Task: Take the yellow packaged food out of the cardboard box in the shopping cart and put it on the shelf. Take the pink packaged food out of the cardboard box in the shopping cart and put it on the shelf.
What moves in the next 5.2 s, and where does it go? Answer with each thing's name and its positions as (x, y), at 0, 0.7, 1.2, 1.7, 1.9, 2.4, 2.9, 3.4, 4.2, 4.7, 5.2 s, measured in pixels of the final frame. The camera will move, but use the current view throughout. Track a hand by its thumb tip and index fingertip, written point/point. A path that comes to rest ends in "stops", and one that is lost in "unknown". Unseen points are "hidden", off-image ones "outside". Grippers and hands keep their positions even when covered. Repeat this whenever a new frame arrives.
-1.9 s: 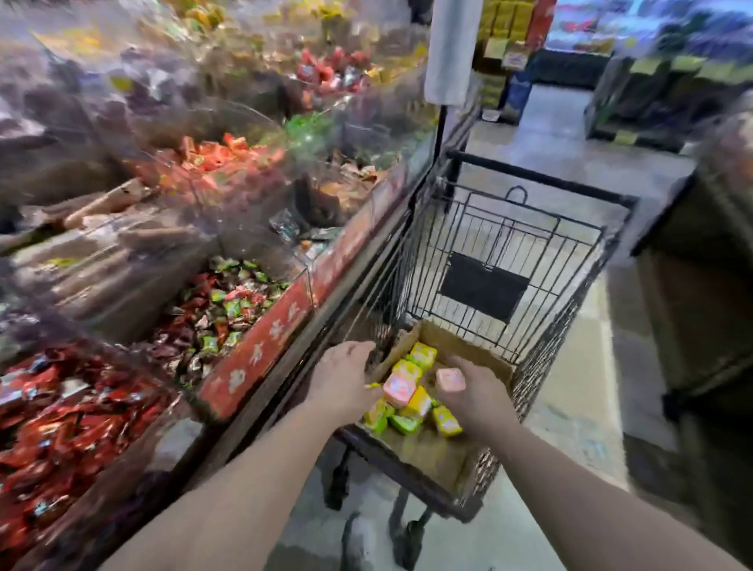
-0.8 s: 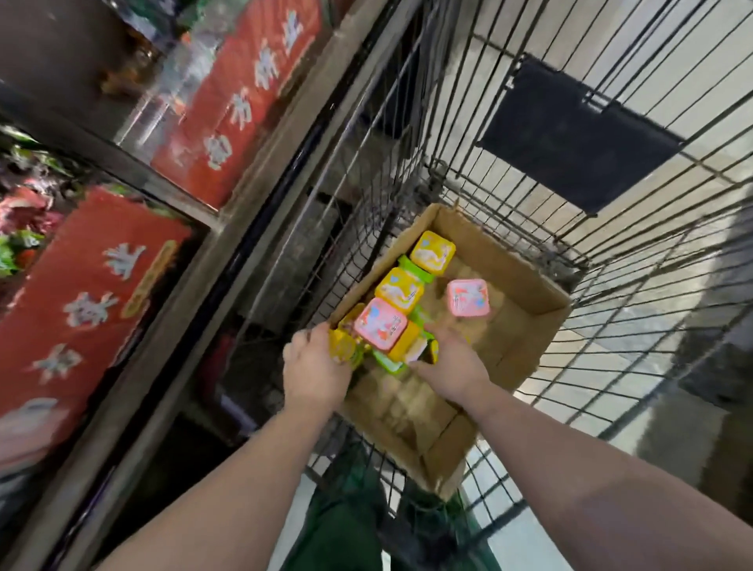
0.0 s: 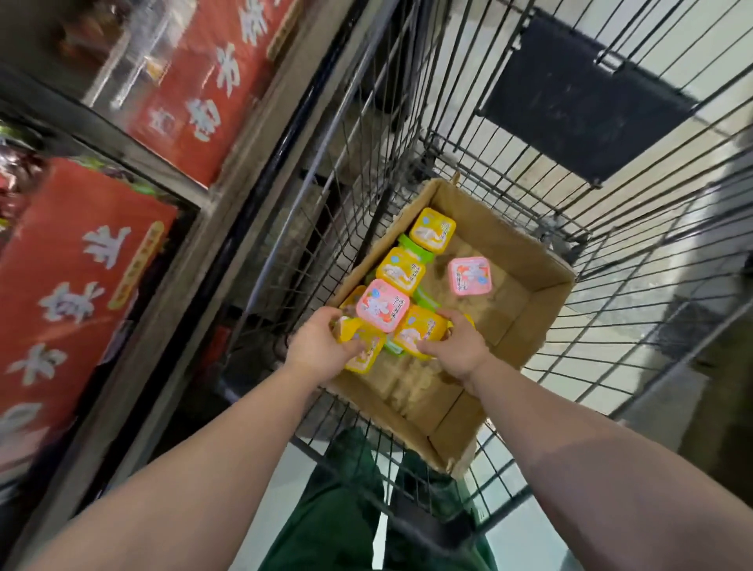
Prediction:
yellow square jelly cup: (359, 344) (318, 372) outside outside outside outside outside outside outside outside hidden
yellow square jelly cup: (420, 331) (390, 421) hidden hidden outside outside outside outside outside hidden hidden
left hand: (366, 344)/(342, 317) (291, 431)/(287, 401) unknown
right hand: (415, 347)/(435, 314) (396, 453)/(403, 410) unknown

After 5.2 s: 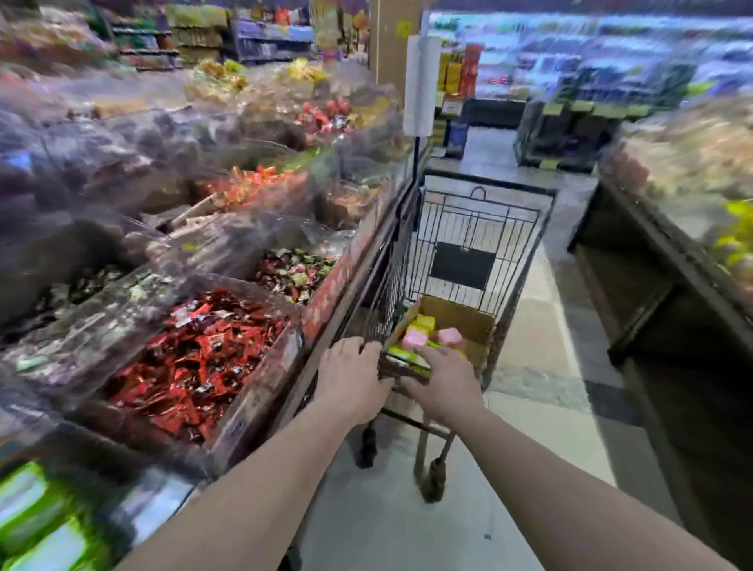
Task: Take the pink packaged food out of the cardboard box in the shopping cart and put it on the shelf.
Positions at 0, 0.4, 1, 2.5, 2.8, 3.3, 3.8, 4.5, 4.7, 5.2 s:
pink square jelly cup: (414, 339) (414, 339) (414, 339) (418, 316) (406, 306) (301, 345) outside hidden hidden hidden
pink square jelly cup: (449, 337) (449, 337) (449, 337) (447, 316) (437, 299) (344, 322) outside hidden hidden hidden
left hand: (392, 374)/(379, 348) (420, 314)/(409, 297) (425, 312)/(408, 303) (429, 324)/(410, 317) (416, 320)/(402, 298) (325, 367)/(288, 332) outside unknown
right hand: (398, 378)/(411, 346) (445, 319)/(454, 302) (455, 313)/(461, 302) (453, 328)/(448, 313) (442, 316)/(436, 294) (350, 355)/(337, 308) outside unknown

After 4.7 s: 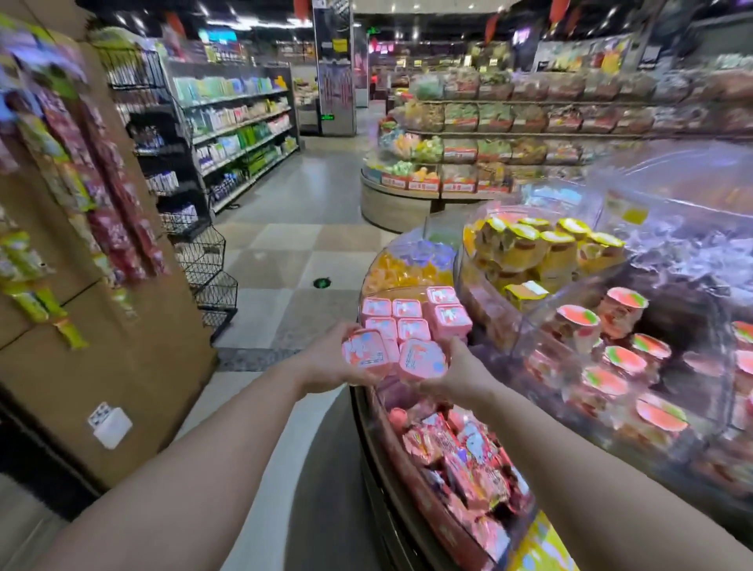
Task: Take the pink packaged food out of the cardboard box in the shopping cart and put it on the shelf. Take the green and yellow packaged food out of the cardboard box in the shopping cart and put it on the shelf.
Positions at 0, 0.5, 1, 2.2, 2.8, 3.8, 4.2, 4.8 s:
pink square jelly cup: (366, 351) (394, 295) (400, 296) (410, 295) (410, 295) (410, 295) hidden hidden
pink square jelly cup: (422, 359) (414, 318) (404, 312) (385, 299) (390, 294) (401, 307) hidden hidden
left hand: (380, 380)/(364, 333) (391, 311)/(391, 281) (386, 307)/(391, 298) (382, 314)/(394, 311) (390, 312)/(397, 309) (560, 502)/(601, 468) outside unknown
right hand: (412, 386)/(434, 341) (404, 336)/(438, 313) (390, 326)/(433, 323) (408, 321)/(414, 317) (404, 326)/(404, 327) (567, 504)/(640, 517) outside unknown

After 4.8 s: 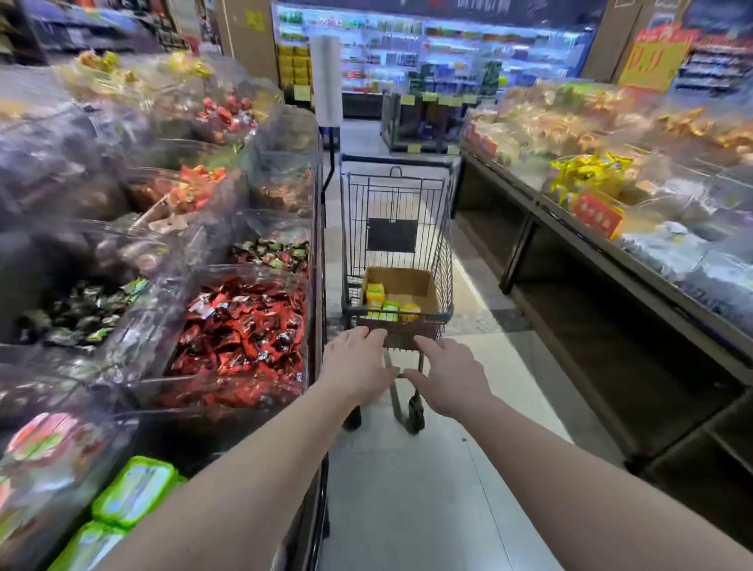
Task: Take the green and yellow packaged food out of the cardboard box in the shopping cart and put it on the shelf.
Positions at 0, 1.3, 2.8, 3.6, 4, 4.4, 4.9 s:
green square jelly cup: hidden (387, 283) (374, 328) (375, 320) (376, 316) stops
green square jelly cup: hidden (401, 266) (389, 312) stops
left hand: (398, 364)/(383, 331) (391, 271)/(374, 260) (387, 322)/(364, 318) (387, 312)/(363, 310) stops
right hand: (407, 365)/(416, 335) (413, 266)/(410, 254) (391, 311)/(391, 310) (395, 313)/(389, 306) (392, 312)/(392, 309) (395, 313)/(396, 308) (393, 318)/(394, 310)

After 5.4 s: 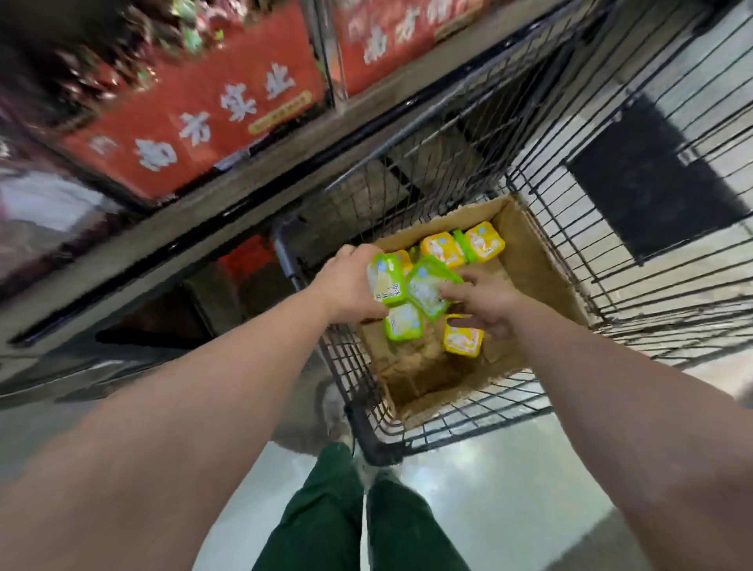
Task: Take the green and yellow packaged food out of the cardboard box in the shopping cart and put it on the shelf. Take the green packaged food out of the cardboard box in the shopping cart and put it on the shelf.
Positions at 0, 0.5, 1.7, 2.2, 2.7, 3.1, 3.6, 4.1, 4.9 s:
green square jelly cup: (386, 279) outside outside outside outside outside outside stops
green square jelly cup: (432, 287) (37, 277) outside outside outside stops
left hand: (395, 315)/(382, 261) outside outside outside outside outside outside outside (359, 266)/(376, 230)
right hand: (435, 291)/(440, 280) (55, 250)/(66, 255) outside outside outside outside outside outside/(38, 287) (427, 306)/(458, 293)

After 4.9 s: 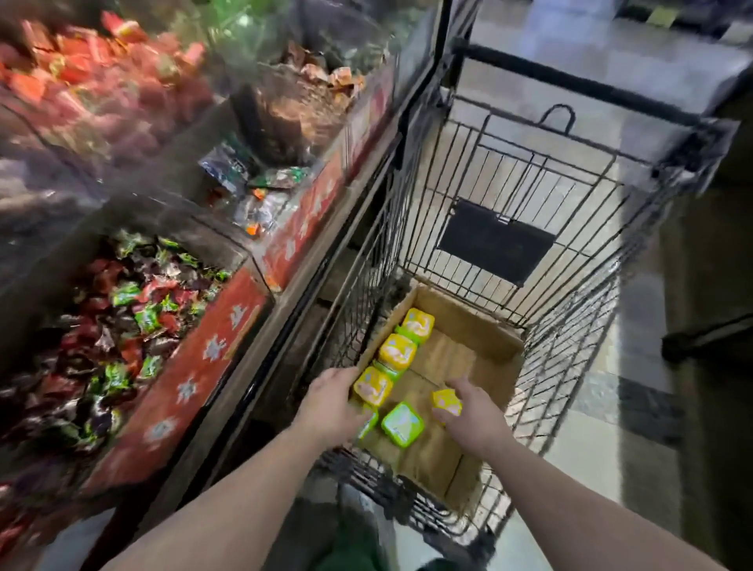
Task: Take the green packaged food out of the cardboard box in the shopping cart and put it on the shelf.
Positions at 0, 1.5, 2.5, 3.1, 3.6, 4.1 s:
green square jelly cup: (367, 421) (350, 418) (355, 417) outside hidden hidden
green square jelly cup: (402, 425) hidden (408, 414) outside hidden hidden
left hand: (370, 411)/(360, 373) (349, 422)/(337, 411) (353, 431)/(352, 421) outside unknown
right hand: (434, 408)/(444, 383) (381, 424)/(382, 419) (427, 410)/(421, 403) outside unknown

